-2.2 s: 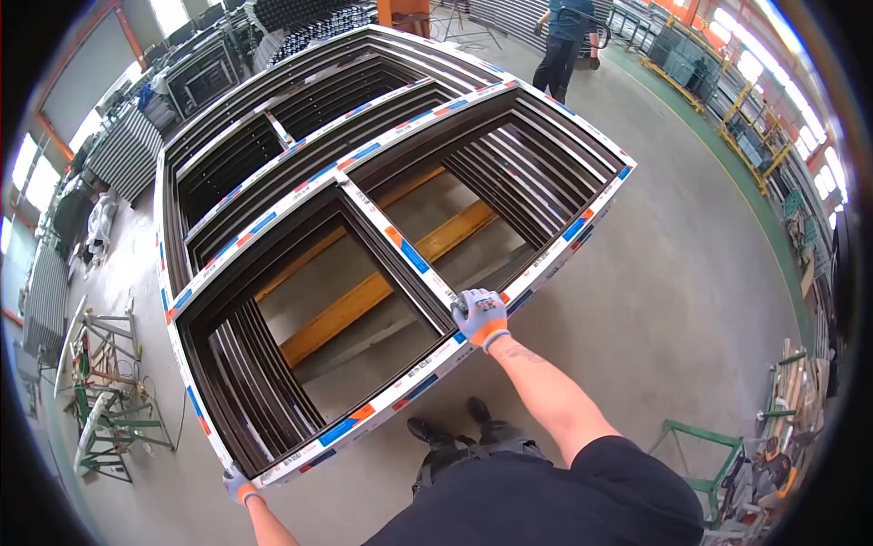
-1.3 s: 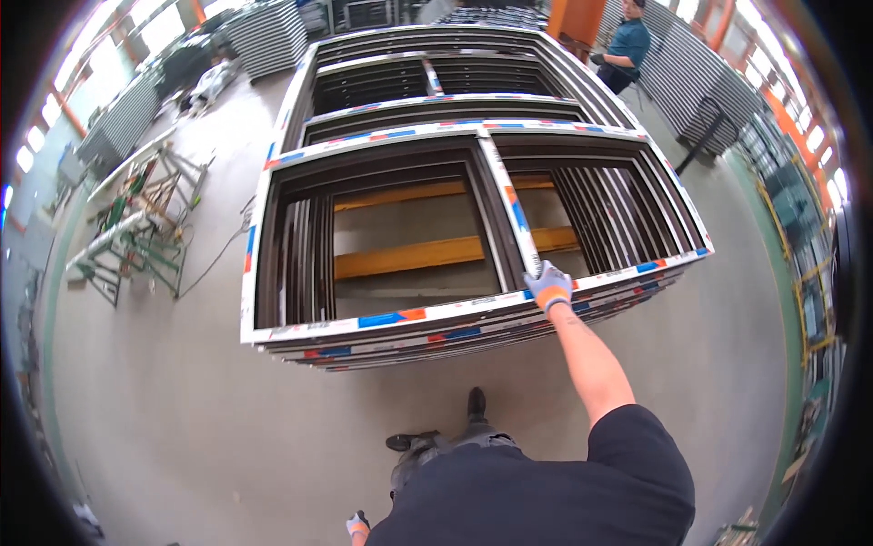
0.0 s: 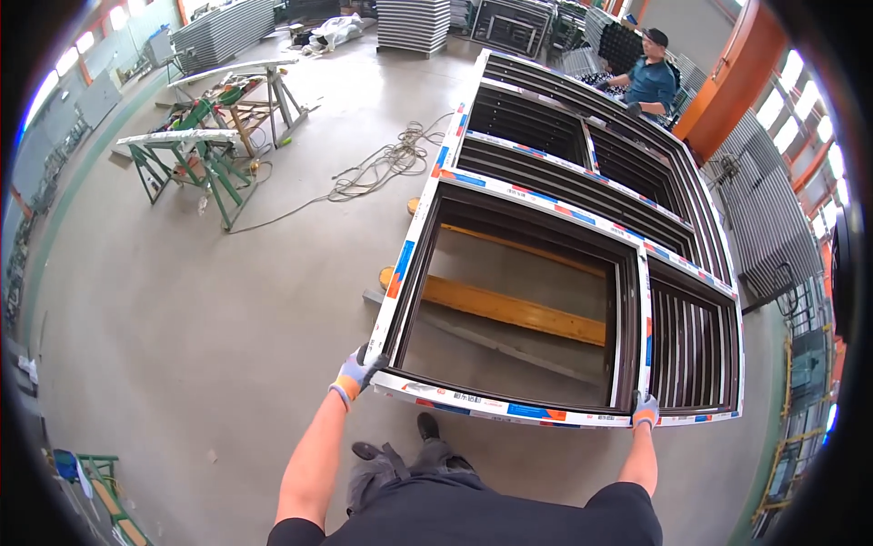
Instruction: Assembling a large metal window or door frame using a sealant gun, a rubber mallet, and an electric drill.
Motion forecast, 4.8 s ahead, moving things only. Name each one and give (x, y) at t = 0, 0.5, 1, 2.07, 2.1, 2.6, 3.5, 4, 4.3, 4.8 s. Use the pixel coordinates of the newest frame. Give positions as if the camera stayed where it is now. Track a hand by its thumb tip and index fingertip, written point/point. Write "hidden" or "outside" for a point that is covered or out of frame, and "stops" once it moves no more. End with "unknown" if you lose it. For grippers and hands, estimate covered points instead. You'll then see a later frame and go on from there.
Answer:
large window frame with white, blue and orange tape: (628, 236) (593, 220) (484, 156) (244, 103) (240, 103) (204, 102) (172, 109) (167, 120) stops
left hand: (379, 358)/(371, 345) (343, 341)/(334, 326) (233, 280)/(243, 280) (123, 199)/(126, 203) (121, 198)/(124, 201) (109, 187)/(114, 189) (104, 176)/(109, 177) (104, 179)/(109, 180) stops
right hand: (638, 390)/(643, 397) (614, 396)/(625, 397) (500, 340)/(513, 343) (204, 212)/(213, 213) (199, 207)/(206, 208) (155, 189)/(160, 191) (120, 173)/(125, 174) stops

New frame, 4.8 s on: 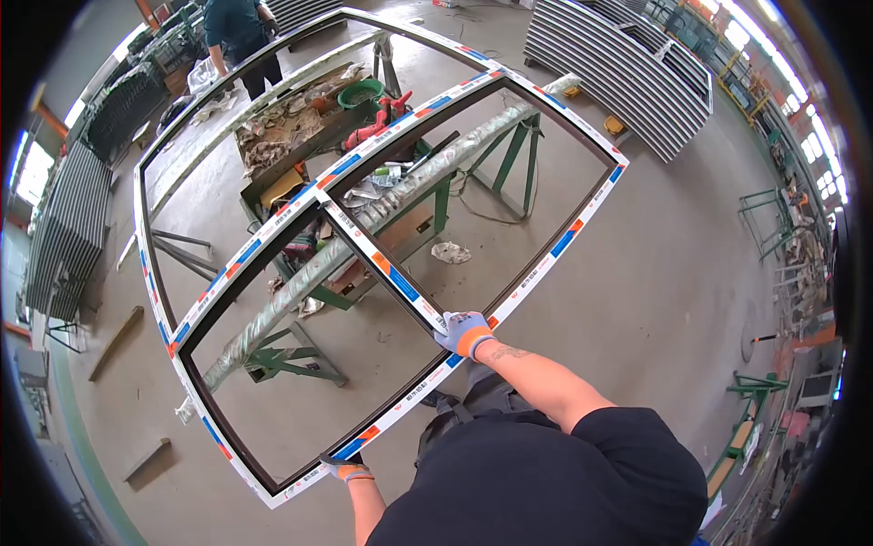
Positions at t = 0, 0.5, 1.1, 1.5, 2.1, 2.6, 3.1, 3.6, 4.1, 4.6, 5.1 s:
large window frame with white, blue and orange tape: (316, 188) (314, 188) (387, 149) stops
small dark brown window sash: hidden hidden hidden hidden hidden hidden outside outside outside outside (493, 17)
left hand: (319, 449)/(326, 439) (322, 439)/(316, 452) (521, 226)/(514, 206) (596, 146)/(591, 133) (586, 143)/(577, 128) (552, 135)/(540, 141) (550, 143)/(544, 146) (562, 115)/(558, 117) (535, 88)/(530, 89) (514, 46)/(496, 42) (531, 91)/(518, 92)
right hand: (440, 334)/(453, 324) (489, 330)/(494, 307) (640, 300)/(645, 302) (653, 363)/(652, 369) (685, 270)/(685, 274) (671, 171)/(673, 173) (642, 128)/(643, 129) (588, 71)/(590, 73) (562, 62)/(565, 64) (509, 22)/(506, 35) (511, 51)/(499, 57)

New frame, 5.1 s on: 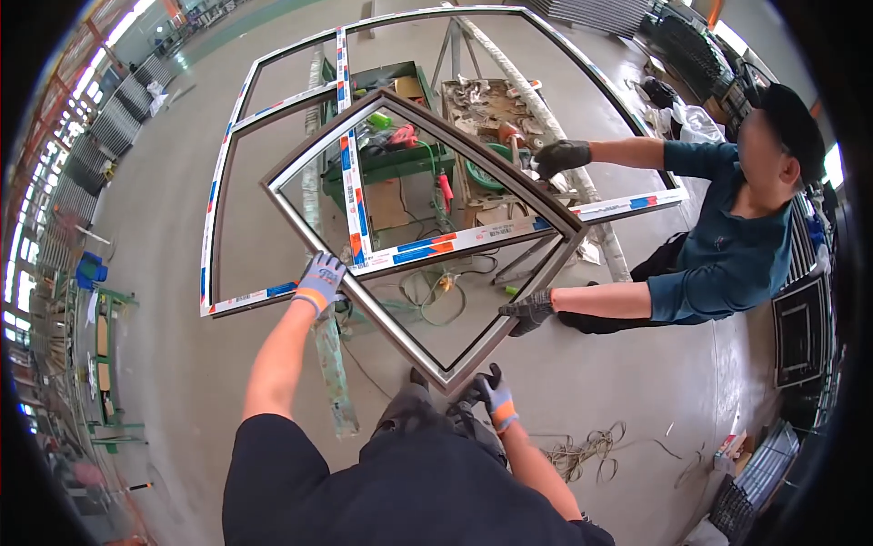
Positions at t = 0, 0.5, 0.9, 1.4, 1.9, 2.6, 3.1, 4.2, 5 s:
small dark brown window sash: (424, 238) (525, 254) (529, 264) (529, 264) hidden hidden hidden hidden hidden
left hand: (346, 300)/(344, 268) (379, 295)/(385, 263) (454, 345)/(468, 325) (491, 369)/(491, 368) (609, 352)/(603, 354) (694, 420)/(691, 418) (722, 470)/(720, 470) outside outside
right hand: (479, 377)/(492, 364) (471, 329)/(475, 335) (525, 446)/(522, 448) (499, 523)/(488, 525) (610, 514)/(602, 513) outside outside unknown

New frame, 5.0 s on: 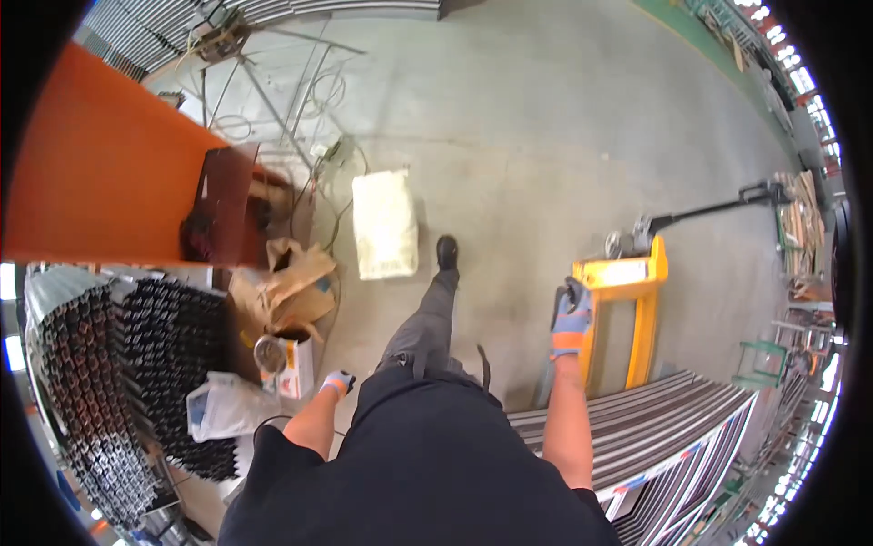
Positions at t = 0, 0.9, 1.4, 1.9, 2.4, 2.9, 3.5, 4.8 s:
left hand: (354, 378)/(352, 382) (383, 135)/(383, 139) (330, 29)/(330, 37) (296, 44)/(295, 51) (286, 29)/(290, 32) (209, 42)/(208, 50) (191, 46)/(194, 52) unknown
right hand: (568, 294)/(575, 283) (559, 86)/(556, 91) outside outside outside (229, 3)/(231, 1) (161, 59)/(163, 57) unknown

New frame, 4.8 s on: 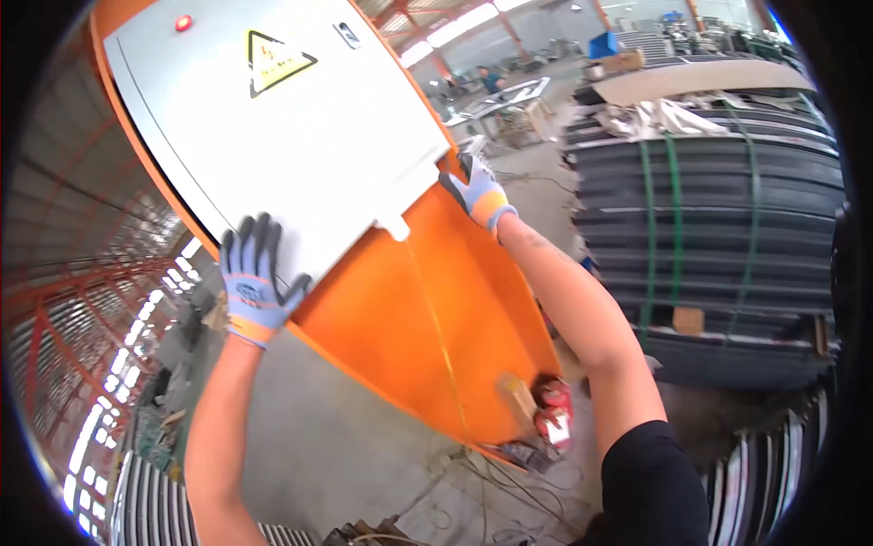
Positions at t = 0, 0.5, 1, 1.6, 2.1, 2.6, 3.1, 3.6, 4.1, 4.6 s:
gray electrical cabinet door with yellow warning sign: (280, 126) (273, 118) (362, 100) (95, 262) (95, 291) (106, 302) (125, 281) (339, 136) (250, 292) hidden
left hand: (298, 278)/(275, 222) (337, 302)/(317, 244) (322, 298)/(276, 237) (258, 304)/(241, 288) (253, 310)/(242, 300) (242, 323)/(240, 310) (269, 290)/(263, 277) (334, 279)/(288, 226) outside/(415, 539) unknown
right hand: (445, 175)/(465, 158) (453, 137)/(456, 132) (519, 146)/(527, 124) (276, 502)/(268, 477) (388, 167)/(389, 148) (380, 152)/(374, 130) (463, 308)/(462, 287) (548, 483)/(553, 471) outside outside

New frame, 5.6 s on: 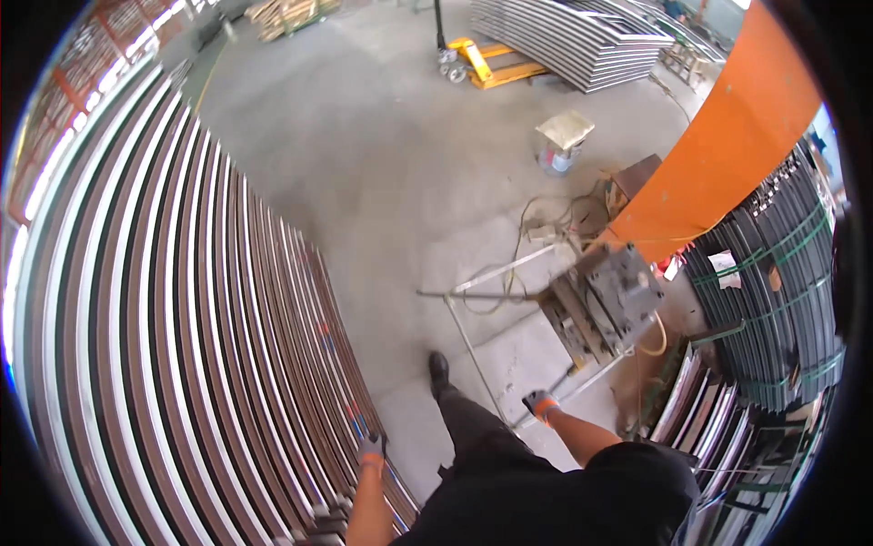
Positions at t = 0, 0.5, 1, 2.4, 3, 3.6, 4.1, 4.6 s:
left hand: (383, 433)/(377, 435) (319, 303)/(324, 308) (326, 152)/(329, 155) (574, 45)/(573, 45) (640, 51)/(640, 50) (659, 63)/(657, 62) (672, 61)/(669, 61) (676, 51)/(673, 50)
right hand: (528, 404)/(531, 404) (454, 223)/(457, 233) (471, 220)/(478, 229) (542, 134)/(539, 138) (664, 123)/(664, 128) (698, 137)/(696, 139) (709, 98)/(710, 101) (702, 106)/(702, 108)

